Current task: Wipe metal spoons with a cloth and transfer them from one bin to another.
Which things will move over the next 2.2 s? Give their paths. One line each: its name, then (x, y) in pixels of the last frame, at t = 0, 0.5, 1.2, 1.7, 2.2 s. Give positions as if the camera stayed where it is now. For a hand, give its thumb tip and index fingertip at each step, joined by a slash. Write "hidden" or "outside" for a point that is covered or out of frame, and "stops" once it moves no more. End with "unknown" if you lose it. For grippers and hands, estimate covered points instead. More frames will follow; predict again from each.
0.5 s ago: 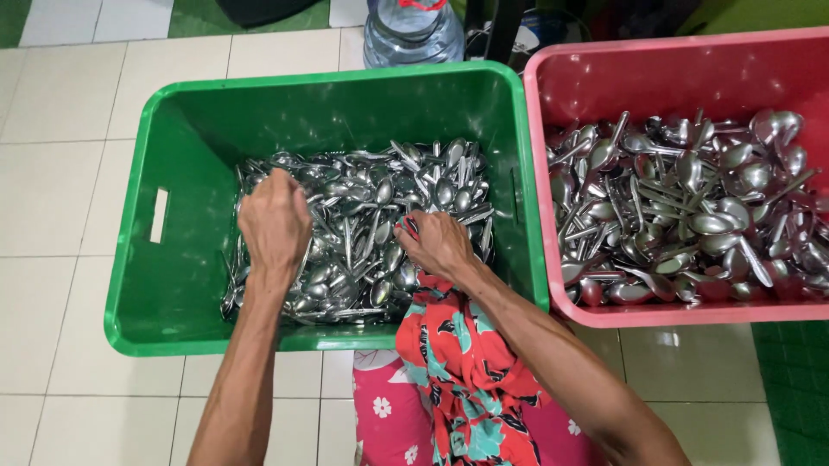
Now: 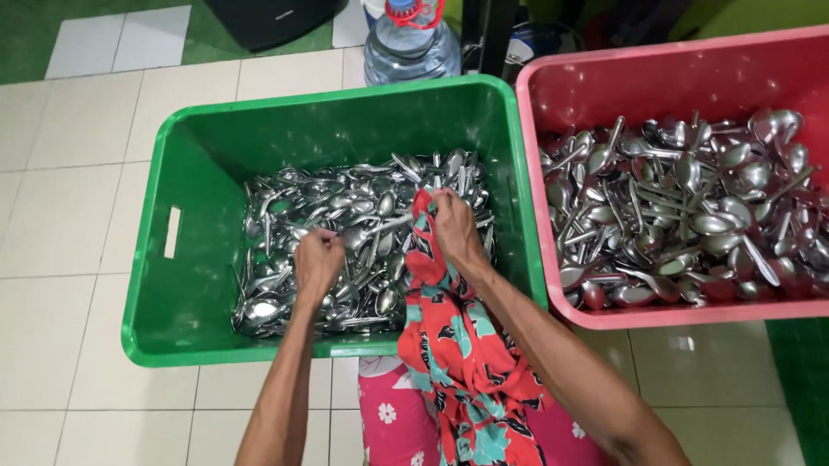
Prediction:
red and teal patterned cloth: (460, 347) (462, 350) (459, 292) (463, 338) (464, 347)
metal spoon: (358, 236) (377, 225) (333, 232) (344, 227) (358, 220)
left hand: (340, 243)/(343, 241) (361, 225)/(365, 227) (312, 237)/(317, 239) (357, 203)/(360, 213) (355, 204)/(352, 210)
right hand: (435, 195)/(425, 211) (422, 185)/(426, 183) (460, 162)/(479, 129) (383, 238)/(375, 220) (388, 249)/(396, 252)

